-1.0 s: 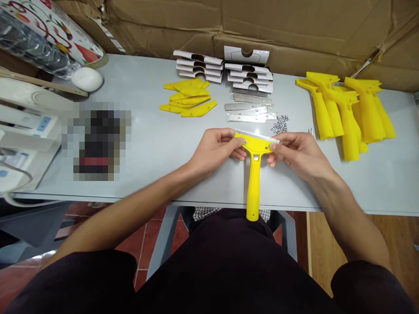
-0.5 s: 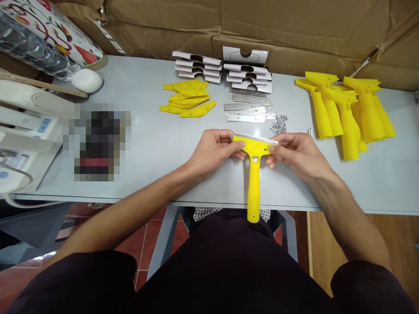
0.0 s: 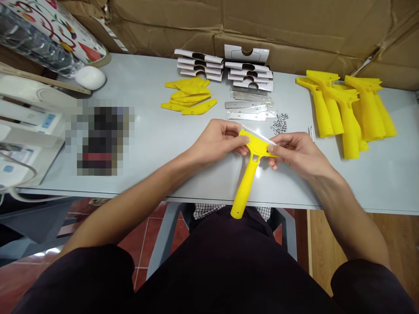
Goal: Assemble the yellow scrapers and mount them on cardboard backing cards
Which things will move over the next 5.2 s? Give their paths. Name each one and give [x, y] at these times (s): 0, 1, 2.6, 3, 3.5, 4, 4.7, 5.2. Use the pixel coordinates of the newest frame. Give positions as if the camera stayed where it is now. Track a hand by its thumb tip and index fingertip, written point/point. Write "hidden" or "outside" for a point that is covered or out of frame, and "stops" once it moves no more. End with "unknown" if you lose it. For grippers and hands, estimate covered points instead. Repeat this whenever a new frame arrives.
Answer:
yellow scraper: [250, 169] [253, 158] [229, 155] [228, 160] [232, 163] [227, 156] stops
screwdriver with clear handle and red collar: [312, 133] [312, 133] [312, 133] [312, 133] [312, 133] [312, 133] [308, 127] [292, 134]
small metal screw: hidden hidden hidden [261, 136] [260, 139] [255, 131] stops
left hand: [254, 143]/[251, 143] [255, 163]/[256, 137] [251, 149]/[241, 150] [250, 153]/[241, 153] [253, 155]/[246, 156] [248, 148]/[236, 153] stops

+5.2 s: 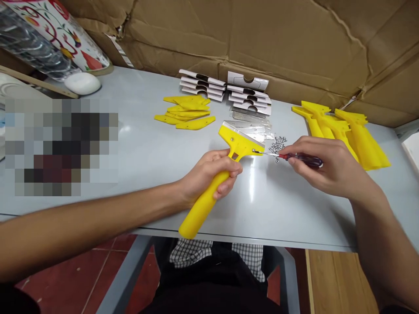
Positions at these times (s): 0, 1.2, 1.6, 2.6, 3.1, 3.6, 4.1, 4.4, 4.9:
screwdriver with clear handle and red collar: [293, 157] [297, 149] [300, 149] [299, 154] stops
right hand: [290, 163]/[278, 160] [308, 136]/[303, 143] [300, 145]/[302, 144] [297, 158]/[304, 153] [293, 160]/[306, 154] [293, 159]/[306, 153] [294, 165]/[303, 152] [291, 161]/[306, 152] [294, 161]/[303, 154]

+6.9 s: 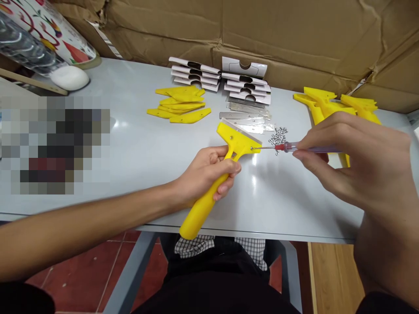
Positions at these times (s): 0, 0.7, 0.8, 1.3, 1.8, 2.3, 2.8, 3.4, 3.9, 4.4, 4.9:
right hand: [297, 148]/[300, 151] [301, 151]/[300, 151] [301, 152]/[301, 146] [296, 151]/[304, 148] [297, 150]/[294, 144] [293, 150]/[288, 143] [298, 156]/[302, 146] [297, 151]/[310, 148] [300, 156]/[292, 152] [295, 157]/[300, 150] [295, 153]/[306, 151]

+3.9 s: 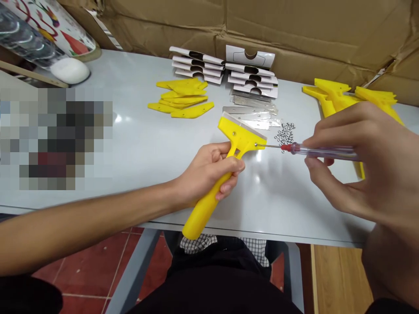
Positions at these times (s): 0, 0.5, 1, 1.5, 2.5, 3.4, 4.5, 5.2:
yellow scraper: [224, 175] [222, 177] [224, 177] [225, 174] [224, 167] [229, 170] stops
screwdriver with clear handle and red collar: [310, 150] [310, 150] [312, 150] [310, 142] [310, 141] [310, 149] [316, 146] [314, 149]
small metal screw: [256, 145] [256, 144] [257, 145] [257, 142] [255, 136] [259, 145] stops
left hand: [247, 169]/[239, 168] [247, 169]/[238, 167] [249, 169]/[239, 169] [253, 169]/[238, 166] [248, 161]/[233, 159] [251, 169]/[240, 165] [250, 168]/[237, 167] [249, 167]/[236, 167]
right hand: [310, 155]/[302, 150] [305, 156]/[310, 148] [305, 151]/[317, 149] [306, 148]/[316, 139] [310, 146]/[317, 140] [301, 151]/[320, 145] [310, 150]/[320, 142] [300, 152]/[320, 145]

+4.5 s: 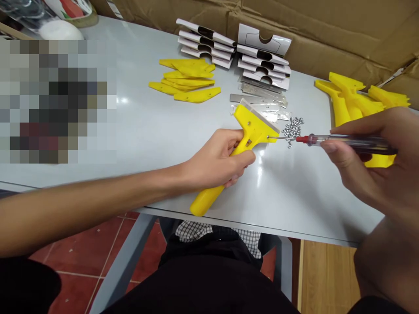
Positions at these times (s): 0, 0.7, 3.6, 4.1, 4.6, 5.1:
right hand: [322, 145]/[333, 138] [312, 147]/[332, 141] [312, 157]/[322, 137] [322, 143]/[329, 141] [316, 148]/[330, 132] [318, 153]/[328, 137]

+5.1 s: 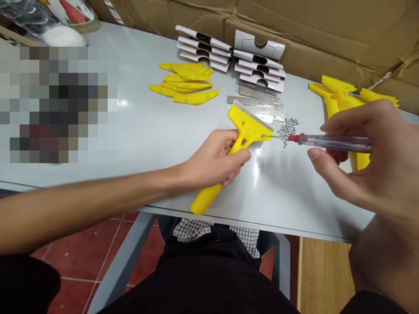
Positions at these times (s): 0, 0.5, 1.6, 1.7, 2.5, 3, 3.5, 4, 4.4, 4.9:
yellow scraper: [231, 158] [231, 159] [231, 159] [230, 157] [221, 148] [224, 149] [223, 148] [222, 149] [222, 150] [230, 156]
screwdriver with clear handle and red collar: [319, 140] [317, 141] [302, 152] [293, 150] [306, 159] [311, 162] stops
small metal screw: [263, 135] [263, 136] [261, 135] [260, 131] [256, 122] [258, 124] [255, 122] [255, 123] [256, 124] hidden
left hand: [249, 160]/[241, 154] [251, 160]/[239, 156] [250, 156]/[240, 157] [250, 156]/[241, 155] [246, 139]/[238, 139] [246, 139]/[237, 138] [247, 137]/[238, 134] [247, 138]/[236, 142] [238, 123]/[237, 141] [257, 136]/[256, 123]
right hand: [310, 152]/[319, 136] [307, 151]/[321, 139] [300, 153]/[290, 146] [298, 153]/[285, 145] [310, 165]/[302, 152] unknown

